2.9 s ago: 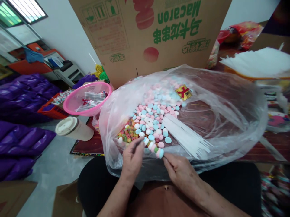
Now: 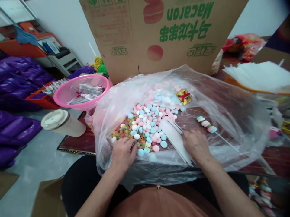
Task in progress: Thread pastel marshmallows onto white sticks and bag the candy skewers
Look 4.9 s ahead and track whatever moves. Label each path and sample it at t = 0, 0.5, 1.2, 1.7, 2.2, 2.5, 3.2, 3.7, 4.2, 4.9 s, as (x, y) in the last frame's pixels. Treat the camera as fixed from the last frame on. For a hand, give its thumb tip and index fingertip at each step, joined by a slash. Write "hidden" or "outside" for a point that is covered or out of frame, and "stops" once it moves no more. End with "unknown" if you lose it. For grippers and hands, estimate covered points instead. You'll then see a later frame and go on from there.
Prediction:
pastel marshmallow skewer with orange and yellow rings: hidden (174, 132) (154, 138) (151, 149) (151, 152) (152, 158) (161, 151) (156, 151) stops
pink and blue marshmallow pair: hidden hidden (145, 141) (141, 142) (144, 147) (149, 148) (160, 150) (155, 150) stops
left hand: (135, 142)/(135, 142) (146, 141)/(146, 140) (148, 144)/(149, 138) (145, 144)/(141, 139) (145, 151)/(145, 143) (150, 160)/(152, 151) (142, 141)/(142, 143) (146, 142)/(143, 140) (147, 142)/(145, 139) (141, 141)/(138, 138)
right hand: (186, 134)/(185, 137) (175, 138)/(171, 137) (145, 140)/(148, 143) (164, 160)/(154, 149) (168, 167)/(157, 153) (162, 166)/(155, 159) (168, 158)/(164, 162) (164, 159)/(161, 161) (161, 156)/(158, 159) (160, 156)/(157, 160)

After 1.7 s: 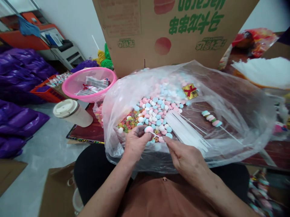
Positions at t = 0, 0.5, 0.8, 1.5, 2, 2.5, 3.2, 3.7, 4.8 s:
pastel marshmallow skewer with orange and yellow rings: (158, 137) (158, 141) (159, 146) (167, 141) (162, 140) (161, 138) (161, 139) (163, 139) (170, 144)
pink and blue marshmallow pair: (149, 130) (151, 136) (156, 137) (165, 140) (161, 139) (160, 138) (161, 138) (162, 139) (170, 143)
left hand: (153, 132)/(148, 128) (152, 140)/(151, 133) (157, 148)/(159, 140) (148, 131)/(148, 133) (153, 131)/(150, 129) (155, 131)/(152, 129) (150, 129)/(146, 127) (150, 130)/(145, 126) (160, 133)/(159, 133)
right hand: (171, 147)/(161, 138) (174, 154)/(163, 142) (168, 153)/(161, 148) (173, 147)/(169, 150) (169, 147)/(166, 150) (167, 144)/(164, 147) (167, 144)/(163, 147) (169, 146)/(164, 150) (177, 150)/(173, 154)

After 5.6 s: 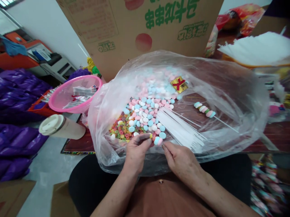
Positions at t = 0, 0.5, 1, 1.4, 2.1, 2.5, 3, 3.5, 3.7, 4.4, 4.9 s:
pastel marshmallow skewer with orange and yellow rings: (159, 142) (172, 130) (159, 133) (160, 128) (158, 141) (159, 141) (156, 141) (158, 135) (152, 140) (167, 139) (170, 142)
pink and blue marshmallow pair: (158, 141) (173, 131) (159, 133) (160, 128) (160, 142) (161, 142) (159, 144) (159, 138) (154, 142) (170, 141) (173, 144)
white and blue marshmallow pair: hidden hidden (143, 135) (153, 136) (146, 133) (147, 133) (152, 137) (154, 131) (148, 135) (164, 136) (166, 139)
left hand: (152, 139)/(151, 136) (157, 131)/(154, 123) (147, 136)/(144, 131) (157, 143)/(155, 132) (149, 136)/(146, 131) (149, 137)/(146, 131) (151, 143)/(154, 134) (148, 138)/(147, 128) (139, 126)/(147, 126) (138, 136)/(139, 137) (153, 141)/(152, 143)
right hand: (165, 148)/(162, 151) (174, 137)/(170, 138) (162, 135)/(160, 136) (154, 135)/(155, 138) (166, 149)/(163, 151) (168, 149)/(165, 152) (165, 150)/(162, 153) (165, 146)/(160, 150) (161, 149)/(158, 156) (175, 145)/(175, 151) (178, 149)/(175, 152)

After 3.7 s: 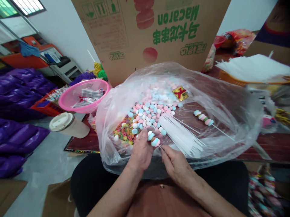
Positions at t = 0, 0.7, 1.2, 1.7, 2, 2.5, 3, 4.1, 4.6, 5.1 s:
pastel marshmallow skewer with orange and yellow rings: (155, 141) (168, 142) (170, 145) (162, 147) (164, 148) (173, 148) (168, 151) (166, 151) (158, 126) (159, 125)
pink and blue marshmallow pair: (156, 143) (171, 144) (173, 147) (165, 149) (167, 150) (176, 150) (171, 154) (169, 153) (161, 128) (161, 129)
white and blue marshmallow pair: (151, 136) (165, 139) (167, 142) (158, 143) (160, 144) (170, 144) (164, 148) (164, 149) (156, 124) (158, 122)
left hand: (144, 127)/(151, 128) (141, 137)/(142, 138) (154, 143)/(153, 146) (152, 137)/(149, 134) (155, 138)/(152, 135) (155, 144)/(154, 145) (157, 142)/(155, 141) (162, 143)/(161, 142) (154, 139)/(154, 135) (157, 138)/(155, 131)
right hand: (163, 149)/(160, 157) (176, 148)/(175, 154) (178, 152)/(175, 155) (171, 153)/(168, 158) (174, 156)/(170, 160) (180, 154)/(178, 160) (177, 159)/(173, 162) (176, 156)/(172, 161) (163, 133)/(162, 132) (156, 134)/(155, 137)

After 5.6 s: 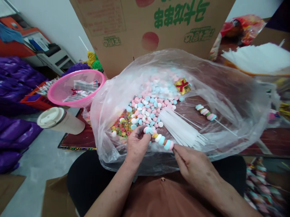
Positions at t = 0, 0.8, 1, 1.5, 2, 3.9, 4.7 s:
pastel marshmallow skewer with orange and yellow rings: (164, 142) (156, 141) (155, 138) (159, 140) hidden (224, 116) (224, 116)
white skewer stick: hidden hidden hidden hidden hidden (167, 124) (156, 128)
white marshmallow pair: hidden hidden hidden hidden hidden (159, 125) (150, 132)
pink and blue marshmallow pair: (169, 145) (161, 145) (162, 143) (162, 143) hidden (226, 119) (226, 119)
white and blue marshmallow pair: (160, 139) (154, 139) (153, 137) (157, 137) hidden (221, 114) (221, 114)
left hand: (152, 133)/(149, 127) (153, 139)/(153, 130) (151, 127)/(150, 125) (159, 127)/(160, 131) (134, 127)/(132, 123) (136, 136)/(138, 137) (152, 136)/(152, 126)
right hand: (177, 152)/(172, 155) (171, 153)/(165, 152) (167, 149)/(163, 151) (167, 151)/(160, 149) unknown

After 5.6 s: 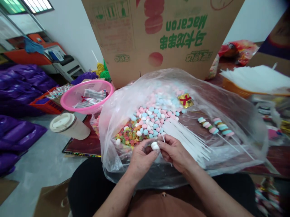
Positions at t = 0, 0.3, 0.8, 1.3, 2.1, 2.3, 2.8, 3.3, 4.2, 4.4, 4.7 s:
white skewer stick: (165, 145) (163, 142) (173, 138) (172, 126) (195, 146) outside (171, 158) (176, 168) (173, 152) (169, 148) (171, 153)
white marshmallow pair: (155, 146) (151, 143) (149, 141) (150, 140) (155, 150) (152, 146) (155, 145) (155, 153) (171, 150) (167, 147) (169, 151)
left hand: (161, 149)/(158, 139) (156, 145)/(152, 139) (151, 144)/(150, 138) (152, 142)/(152, 138) (156, 150)/(158, 147) (154, 151)/(154, 146) (159, 146)/(155, 141) (156, 155)/(154, 147) (150, 153)/(151, 148) (145, 165)/(147, 165) (150, 149)/(150, 150)
right hand: (157, 140)/(159, 143) (155, 142)/(155, 143) (167, 125)/(166, 127) (167, 122)/(166, 124) (182, 151)/(173, 149) (218, 174)/(191, 170) (180, 168)/(169, 156) (178, 173)/(169, 166) (176, 155)/(173, 158) (175, 153)/(172, 155) (177, 158)/(175, 159)

